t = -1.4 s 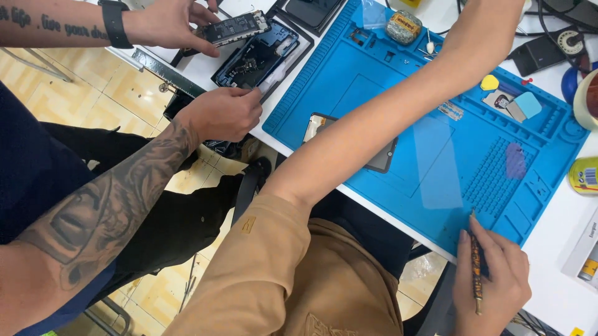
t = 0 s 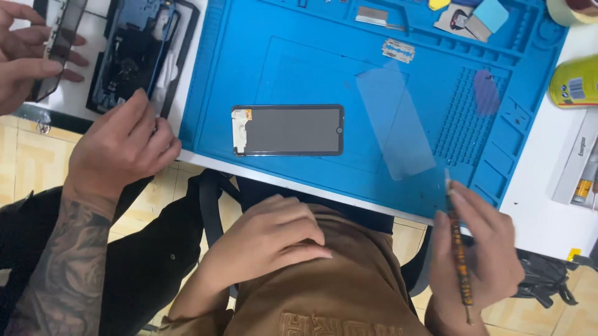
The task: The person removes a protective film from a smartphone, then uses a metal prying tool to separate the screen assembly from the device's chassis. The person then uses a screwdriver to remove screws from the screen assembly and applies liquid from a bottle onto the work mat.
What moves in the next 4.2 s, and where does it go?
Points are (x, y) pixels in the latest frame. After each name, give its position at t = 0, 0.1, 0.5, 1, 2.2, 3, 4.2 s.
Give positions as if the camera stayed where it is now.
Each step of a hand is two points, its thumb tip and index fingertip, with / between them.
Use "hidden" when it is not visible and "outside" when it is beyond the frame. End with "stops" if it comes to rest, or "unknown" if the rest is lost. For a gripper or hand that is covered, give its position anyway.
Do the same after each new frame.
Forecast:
metal prying tool with amber patterned handle: (459, 247) (422, 238) (363, 178) (357, 160) (355, 156) stops
left hand: (330, 250)/(318, 240) (337, 213)/(322, 201) (343, 143)/(321, 133) (345, 127)/(320, 131) (344, 124)/(319, 129) (341, 124)/(333, 116) (342, 121)/(330, 118)
right hand: (439, 204)/(449, 191) (402, 198)/(411, 188) (350, 152)/(351, 137) (346, 137)/(347, 127) (342, 137)/(345, 125) stops

